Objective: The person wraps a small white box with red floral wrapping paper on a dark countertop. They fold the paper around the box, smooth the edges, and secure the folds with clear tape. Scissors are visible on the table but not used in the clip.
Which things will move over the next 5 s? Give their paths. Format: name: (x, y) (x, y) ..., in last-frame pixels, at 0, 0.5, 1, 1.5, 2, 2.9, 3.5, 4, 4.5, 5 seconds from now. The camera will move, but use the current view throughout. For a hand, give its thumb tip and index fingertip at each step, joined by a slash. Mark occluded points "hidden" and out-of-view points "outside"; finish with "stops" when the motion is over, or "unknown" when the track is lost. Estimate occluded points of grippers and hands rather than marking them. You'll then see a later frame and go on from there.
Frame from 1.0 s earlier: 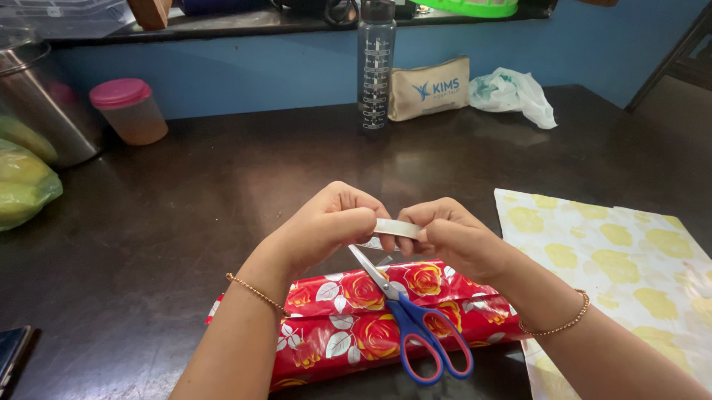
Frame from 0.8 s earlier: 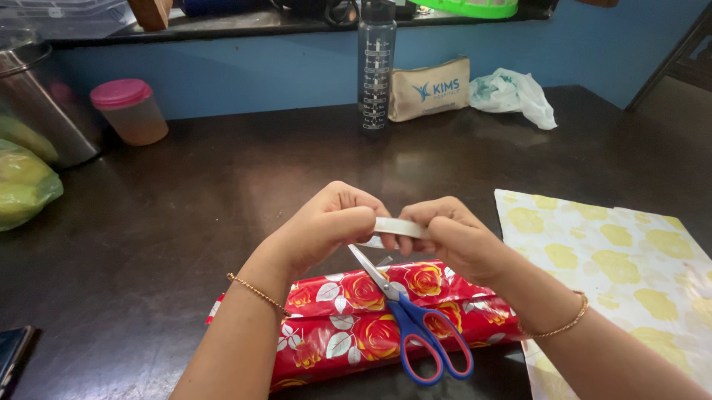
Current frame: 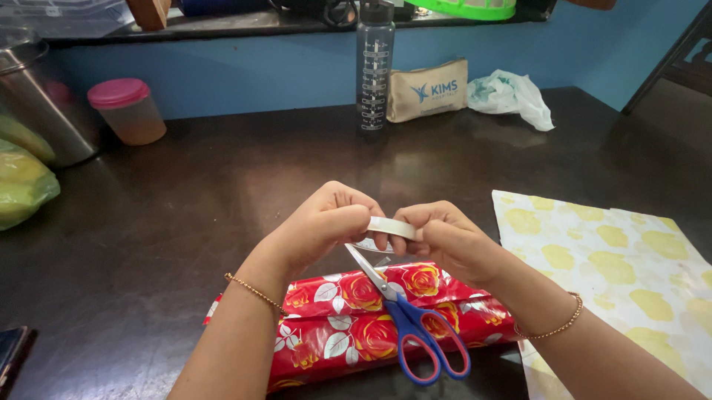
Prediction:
left hand: (365, 225)/(383, 244) (363, 225)/(382, 242) (364, 226)/(381, 243) (360, 224)/(378, 242) (365, 216)/(377, 240) (364, 208)/(369, 236) (363, 213)/(368, 238) stops
right hand: (422, 241)/(400, 254) (418, 238)/(398, 254) (419, 239)/(398, 254) (416, 236)/(395, 251) (415, 234)/(400, 244) (417, 236)/(391, 240) (415, 240)/(397, 245) stops

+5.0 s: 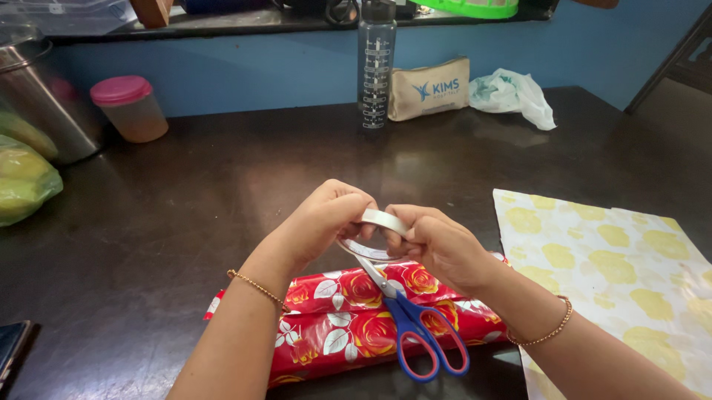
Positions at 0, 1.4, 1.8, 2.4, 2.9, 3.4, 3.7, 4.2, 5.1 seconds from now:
roll of clear tape: (376, 234) (412, 192) (425, 192) (401, 207) (397, 203) (407, 232) (399, 223) (404, 217) (403, 224)
left hand: (367, 208)/(363, 237) (398, 195)/(428, 187) (427, 236)/(449, 185) (400, 175)/(415, 189) (375, 167)/(386, 183) (407, 184)/(403, 217) (380, 174)/(379, 204) (388, 174)/(378, 209) (403, 193)/(407, 224)
right hand: (410, 235)/(396, 242) (431, 174)/(419, 157) (428, 187)/(416, 169) (430, 200)/(415, 210) (414, 226)/(397, 235) (419, 198)/(415, 229) (424, 198)/(406, 223) (440, 214)/(415, 227) (420, 217)/(407, 234)

